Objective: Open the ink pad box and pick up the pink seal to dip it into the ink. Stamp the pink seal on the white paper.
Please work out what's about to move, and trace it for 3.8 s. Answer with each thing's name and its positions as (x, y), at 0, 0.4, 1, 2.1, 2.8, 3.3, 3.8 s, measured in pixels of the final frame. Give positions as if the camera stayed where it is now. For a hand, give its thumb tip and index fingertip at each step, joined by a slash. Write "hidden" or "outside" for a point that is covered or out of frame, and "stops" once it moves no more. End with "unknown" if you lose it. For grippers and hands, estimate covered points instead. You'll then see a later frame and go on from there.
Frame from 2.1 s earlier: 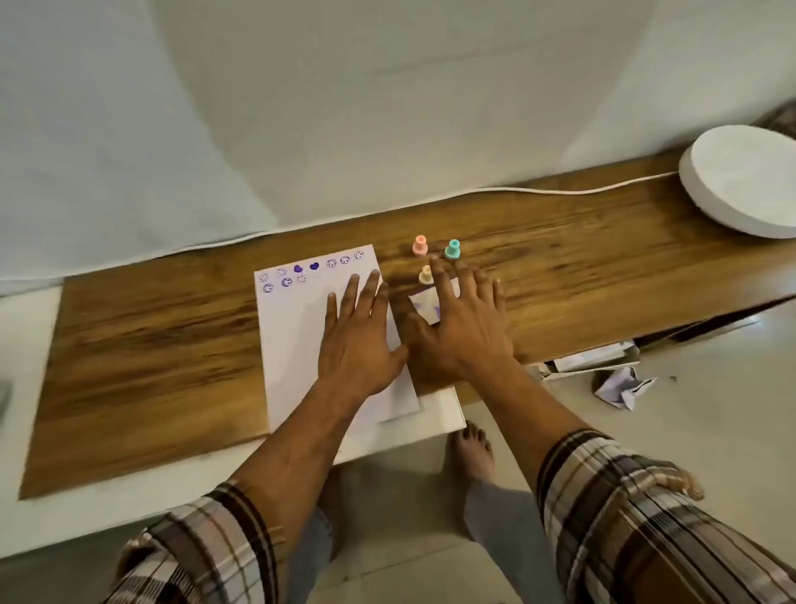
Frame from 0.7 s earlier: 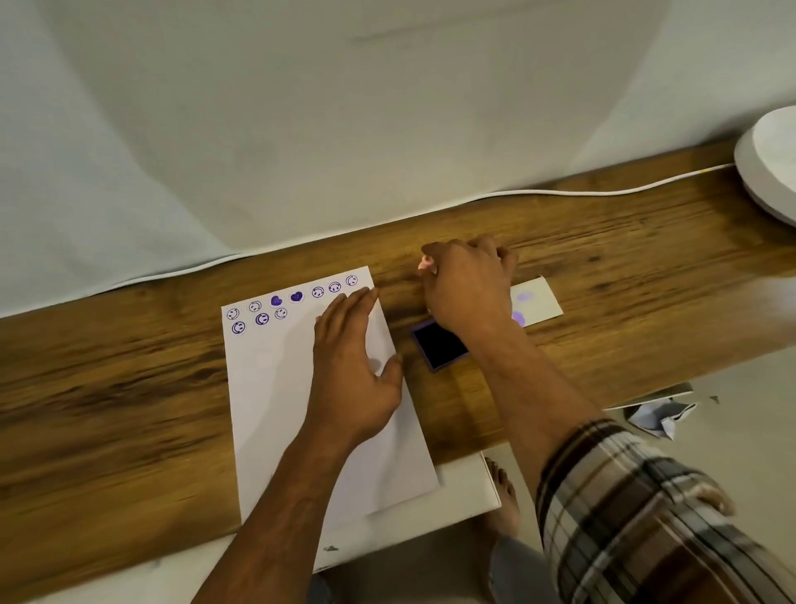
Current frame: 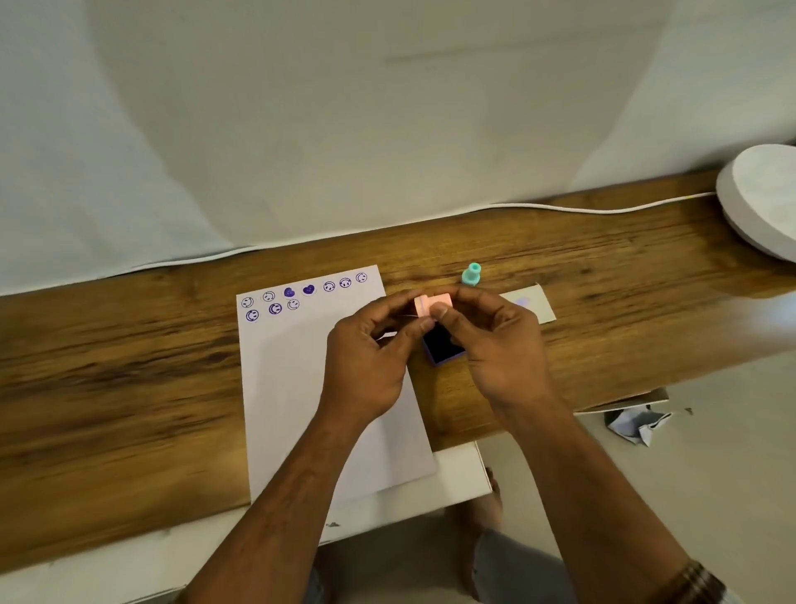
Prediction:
pink stamp: (437, 304) (450, 302) (446, 333) (305, 293) (308, 296) (334, 268) (380, 359)
pink stamp cap: (420, 306) (416, 310) (394, 324) (254, 323) (259, 324) (265, 323) (340, 363)
left hand: (427, 319)/(418, 288) (417, 318)/(413, 303) (398, 336)/(388, 314) (268, 329)/(252, 314) (274, 332)/(259, 315) (276, 333)/(263, 312) (344, 375)/(338, 351)
right hand: (437, 307)/(440, 290) (456, 308)/(457, 284) (451, 336)/(453, 318) (307, 295)/(307, 278) (310, 306)/(309, 289) (331, 273)/(336, 260) (382, 367)/(386, 340)

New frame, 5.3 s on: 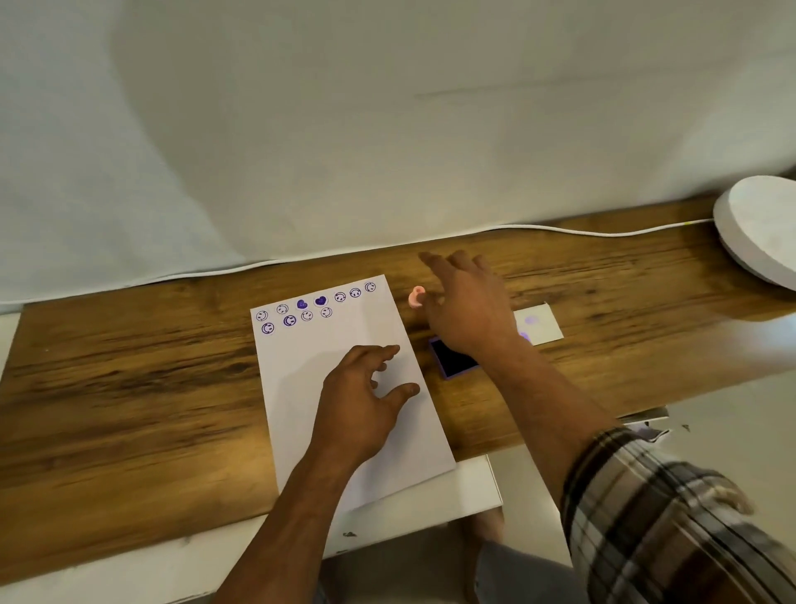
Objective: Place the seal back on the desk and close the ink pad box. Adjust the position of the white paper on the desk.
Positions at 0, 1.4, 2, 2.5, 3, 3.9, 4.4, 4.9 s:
ink pad box with white lid: (536, 325) (463, 348) (447, 351) stops
white stamped paper sheet: (317, 384) (317, 384) (317, 384) (322, 378) (313, 379) (318, 368) (319, 367) (325, 374)
left hand: (415, 382)/(391, 344) (412, 378)/(386, 338) (376, 368)/(344, 338) (340, 383)/(270, 346) (267, 368)/(267, 361) (265, 361)/(263, 350) (265, 360)/(265, 350) (282, 370)/(255, 332)
right hand: (422, 294)/(426, 255) (430, 355)/(493, 311) (405, 359)/(447, 313) (342, 411)/(371, 353) (359, 384)/(396, 337) (400, 344)/(403, 334) (400, 344)/(404, 333) (391, 359)/(389, 332)

